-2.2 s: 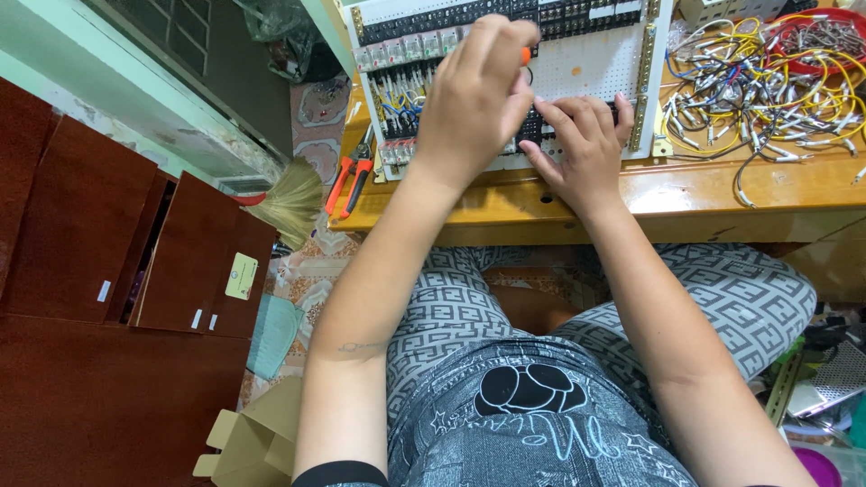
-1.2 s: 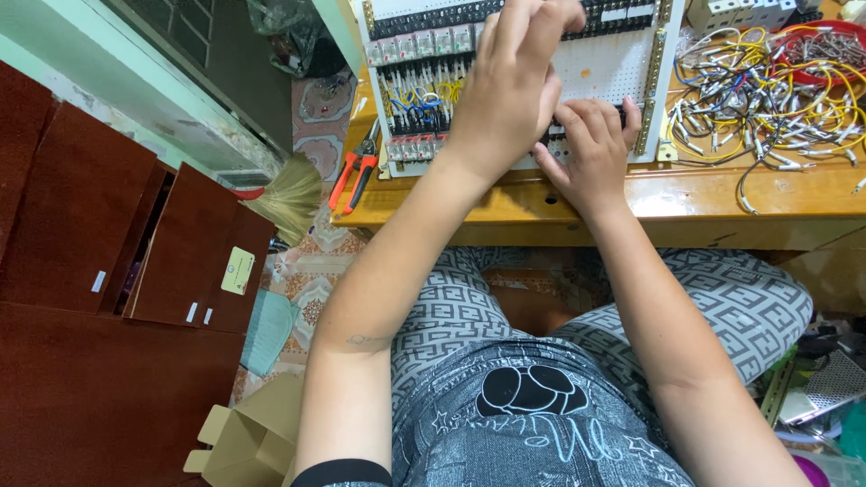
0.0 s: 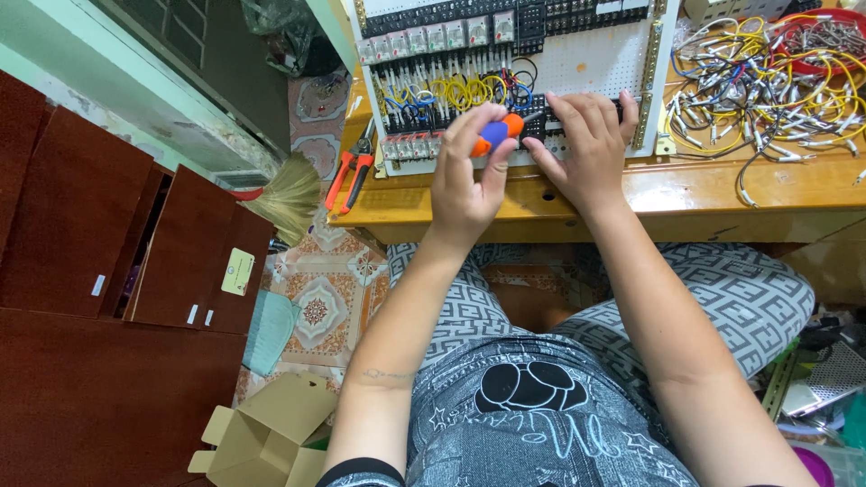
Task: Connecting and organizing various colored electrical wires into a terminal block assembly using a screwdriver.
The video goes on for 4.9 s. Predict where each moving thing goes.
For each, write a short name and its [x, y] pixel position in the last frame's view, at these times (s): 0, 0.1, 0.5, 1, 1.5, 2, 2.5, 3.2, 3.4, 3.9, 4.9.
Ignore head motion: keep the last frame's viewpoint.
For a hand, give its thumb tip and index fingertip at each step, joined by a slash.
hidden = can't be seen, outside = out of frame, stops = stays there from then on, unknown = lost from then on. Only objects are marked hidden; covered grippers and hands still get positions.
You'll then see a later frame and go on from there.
orange and blue screwdriver: [503, 130] [512, 131] [533, 125] [544, 118] [538, 119] [452, 142] [483, 75] [490, 72] [510, 64] [509, 50] hidden
left hand: [516, 142]/[488, 108] [526, 146]/[503, 118] [546, 150]/[559, 113] [562, 150]/[576, 109] [561, 145]/[567, 105] [450, 149]/[426, 130] [494, 92]/[470, 64] [504, 87]/[490, 59] [512, 78]/[521, 24] [541, 67]/outside [511, 73]/[524, 2]
right hand: [527, 133]/[549, 91] [525, 133]/[549, 91] [539, 134]/[547, 98] [540, 135]/[548, 96] [538, 136]/[546, 97] [528, 137]/[541, 94] [529, 57]/[534, 54] [520, 67]/[521, 71] [518, 65]/[519, 72] [543, 71]/[529, 74] [618, 34]/[620, 27]

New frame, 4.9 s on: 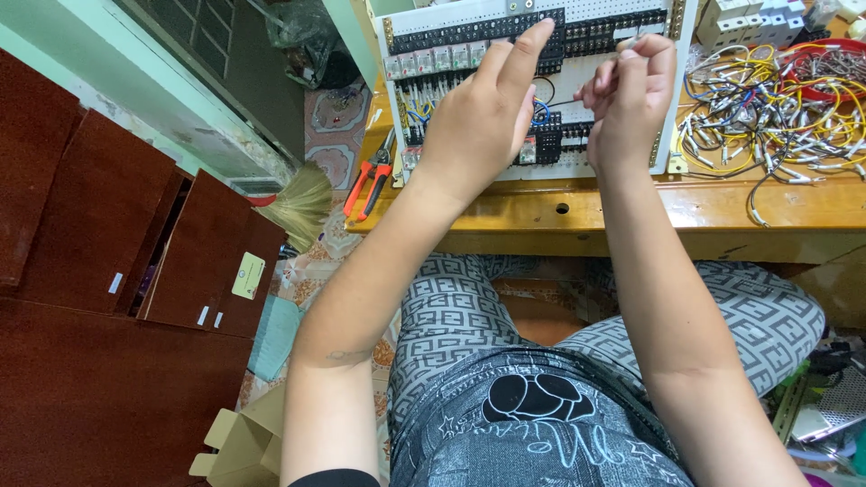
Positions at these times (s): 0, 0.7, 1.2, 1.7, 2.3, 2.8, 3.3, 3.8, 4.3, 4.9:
orange and blue screwdriver: hidden [498, 152] [508, 150] [523, 147] [519, 148] [516, 150] [516, 151] [513, 165] [519, 147] [524, 140]
short red wire: [559, 103] [542, 98] [534, 101] [531, 97] [531, 98] [530, 99] hidden hidden hidden hidden
left hand: [524, 89]/[540, 23] [497, 170]/[491, 145] [507, 171]/[503, 146] [529, 180]/[530, 145] [538, 158]/[518, 134] [519, 161]/[483, 105] [520, 163]/[501, 114] [509, 179]/[509, 162] [525, 178]/[525, 153] [536, 170]/[537, 110]
right hand: [629, 55]/[631, 48] [556, 114]/[552, 105] [548, 108]/[547, 104] [544, 109]/[543, 103] [542, 111]/[544, 108] [543, 110]/[542, 105] [569, 84]/[570, 82] [784, 95]/[807, 92] [550, 108]/[548, 91] [539, 110]/[536, 102]

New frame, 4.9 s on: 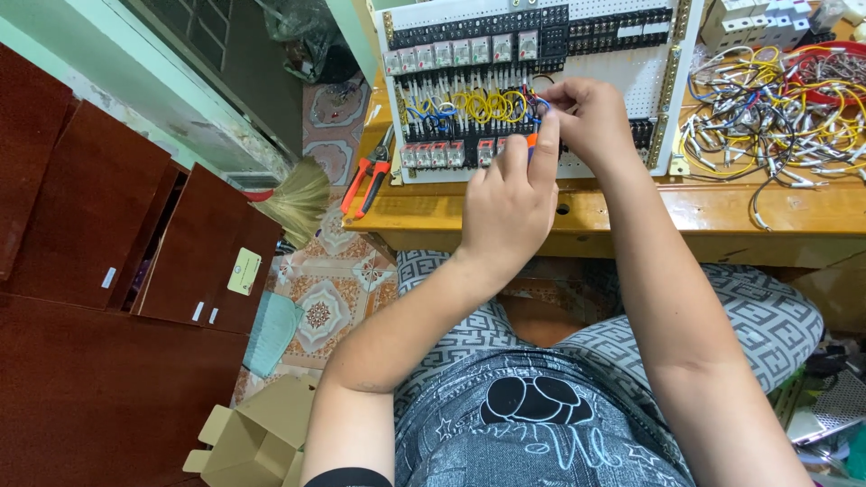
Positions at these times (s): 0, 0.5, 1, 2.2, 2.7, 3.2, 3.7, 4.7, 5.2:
orange and blue screwdriver: [532, 141] [542, 168] [525, 159] [538, 96] hidden hidden hidden [477, 216] [478, 235]
short yellow wire: [539, 93] [542, 95] [545, 90] [544, 102] [545, 104] [547, 109] hidden hidden hidden
left hand: [543, 171]/[546, 111] [553, 163]/[529, 131] [526, 181]/[521, 157] [532, 100]/[539, 62] [536, 80]/[532, 7] [544, 60]/[529, 26] [530, 87]/[536, 20] [460, 233]/[444, 217] [457, 256]/[442, 243]
right hand: [546, 111]/[542, 103] [551, 107]/[552, 103] [559, 96]/[558, 96] [554, 113]/[557, 112] [553, 113]/[559, 113] [550, 116]/[555, 114] [548, 134]/[551, 126] [756, 96]/[755, 91] [572, 111]/[562, 104]

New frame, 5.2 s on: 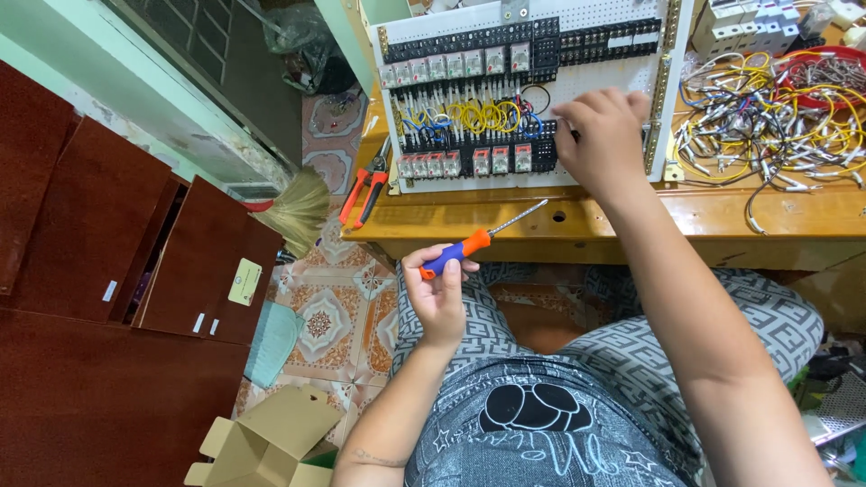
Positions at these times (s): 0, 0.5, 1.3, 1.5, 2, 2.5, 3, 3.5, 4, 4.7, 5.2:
orange and blue screwdriver: [474, 243] [473, 248] [485, 171] [487, 171] [502, 172] [507, 174] [511, 157] [503, 156] [519, 149] stops
left hand: [454, 264]/[439, 252] [452, 268]/[436, 255] [491, 192]/[475, 177] [491, 190]/[476, 176] [506, 193]/[495, 182] [512, 200]/[508, 199] [513, 184]/[510, 167] [505, 176]/[496, 158] [526, 173]/[527, 150] [525, 172]/[522, 109] [522, 163]/[518, 116]
right hand: [564, 119]/[554, 112] [530, 106]/[524, 100] [538, 108]/[547, 95] [540, 116]/[545, 94] [536, 117]/[546, 101] [542, 109]/[548, 98] [540, 117]/[538, 113] [534, 115]/[535, 111] [536, 117]/[535, 109] [530, 108]/[537, 109] [541, 109]/[545, 107]

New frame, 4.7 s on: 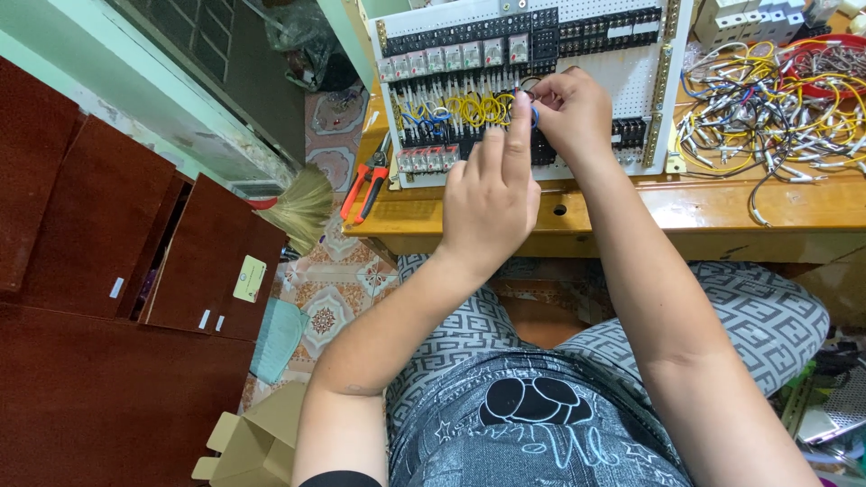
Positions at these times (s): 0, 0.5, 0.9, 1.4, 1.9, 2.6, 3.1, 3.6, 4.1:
orange and blue screwdriver: [518, 142] [520, 143] [482, 154] [485, 104] [489, 95] [503, 76] [513, 62] [499, 70] [505, 75]
left hand: [523, 165]/[518, 101] [520, 156]/[514, 108] [475, 166]/[467, 135] [485, 116]/[479, 105] [484, 112]/[477, 94] [529, 46]/[508, 23] [510, 62]/[508, 10] [498, 81]/[495, 48] [503, 83]/[506, 53]
right hand: [529, 100]/[536, 101] [539, 101]/[544, 99] [547, 119]/[556, 118] [540, 124]/[546, 126] [521, 88]/[524, 91] [520, 85]/[528, 103] [531, 104]/[533, 109] [537, 85]/[532, 117] [530, 102]/[530, 102]

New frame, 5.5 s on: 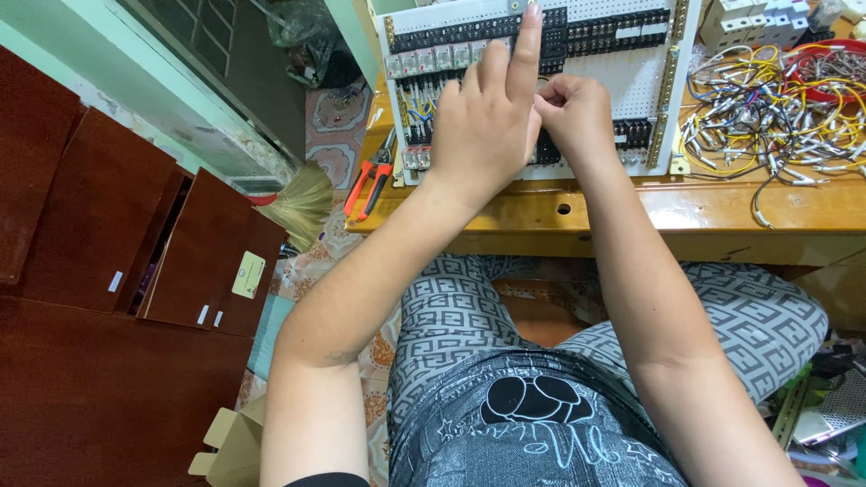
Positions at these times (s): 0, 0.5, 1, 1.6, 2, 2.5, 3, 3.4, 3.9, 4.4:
orange and blue screwdriver: hidden [514, 79] [526, 89] [487, 82] [493, 70] [497, 73] [502, 76] [505, 78] [506, 103] [429, 193]
short blue wire: hidden hidden hidden hidden [529, 91] [543, 92] [558, 94] [570, 96] [562, 112] [550, 107]
left hand: [530, 90]/[527, 12] [530, 87]/[532, 35] [522, 93]/[530, 36] [489, 99]/[491, 48] [501, 100]/[534, 52] [540, 52]/[532, 29] [536, 53]/[522, 3] [511, 85]/[499, 39] [518, 122]/[504, 79] [389, 186]/[382, 168]
right hand: [539, 102]/[538, 108] [537, 105]/[540, 115] [592, 95]/[594, 101] [782, 99]/[836, 79] [542, 96]/[542, 93] [544, 62]/[535, 106] [533, 77]/[536, 92] [611, 87]/[613, 85] [596, 83]/[581, 77] [537, 116]/[542, 104]

